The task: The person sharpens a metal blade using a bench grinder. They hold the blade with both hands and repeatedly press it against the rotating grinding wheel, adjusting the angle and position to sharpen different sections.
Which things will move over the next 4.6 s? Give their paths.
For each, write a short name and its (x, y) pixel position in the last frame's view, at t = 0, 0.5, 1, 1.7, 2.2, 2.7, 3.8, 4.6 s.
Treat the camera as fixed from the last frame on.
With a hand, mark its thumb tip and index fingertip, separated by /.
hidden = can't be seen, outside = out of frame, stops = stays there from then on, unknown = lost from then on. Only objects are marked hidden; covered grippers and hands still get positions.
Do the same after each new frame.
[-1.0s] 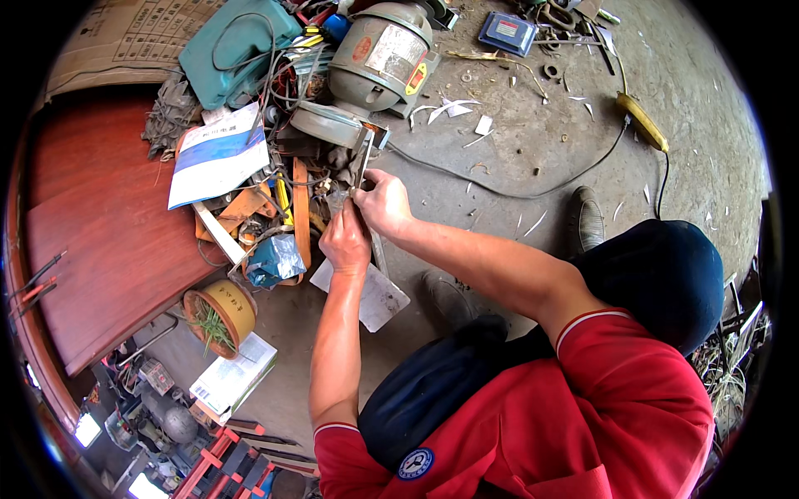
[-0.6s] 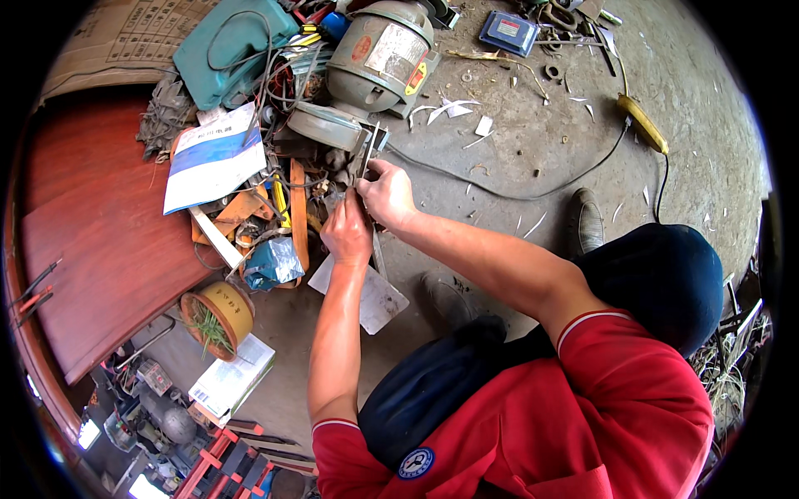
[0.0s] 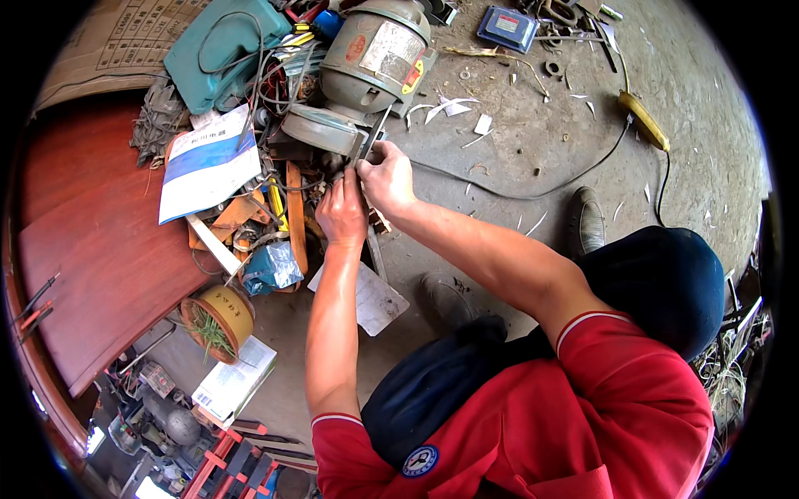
long metal scissor blades: (371, 138) (366, 147) (359, 164) (358, 167) (357, 170) (360, 171) (369, 142) (372, 137)
left hand: (354, 184)/(350, 168) (354, 195)/(347, 177) (354, 211)/(343, 195) (357, 217)/(346, 202) (358, 220)/(347, 205) (360, 219)/(349, 206) (361, 189)/(352, 170) (360, 183)/(350, 167)
right hand: (362, 161)/(370, 148) (360, 172)/(364, 160) (357, 192)/(360, 177) (355, 197)/(361, 182) (358, 203)/(362, 187) (359, 201)/(363, 185) (365, 165)/(370, 155) (364, 164)/(371, 153)

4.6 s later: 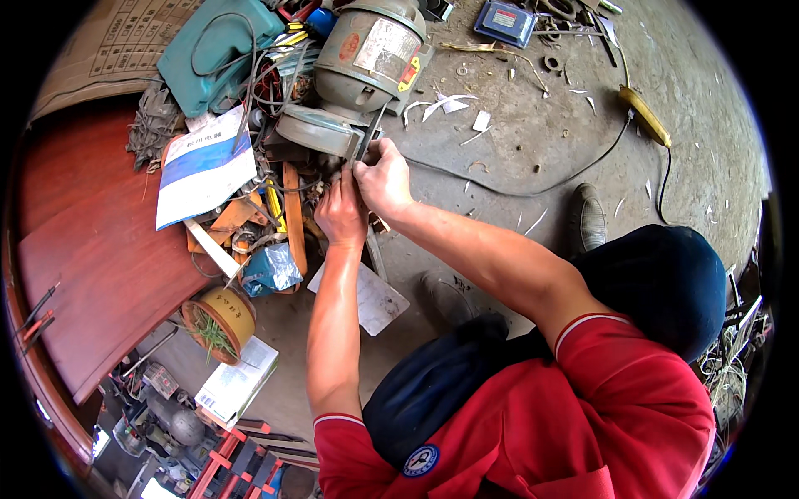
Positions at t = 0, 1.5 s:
long metal scissor blades: (368, 136) (356, 172)
left hand: (357, 183)/(347, 167) (357, 220)/(348, 205)
right hand: (361, 163)/(367, 152) (357, 200)/(362, 187)

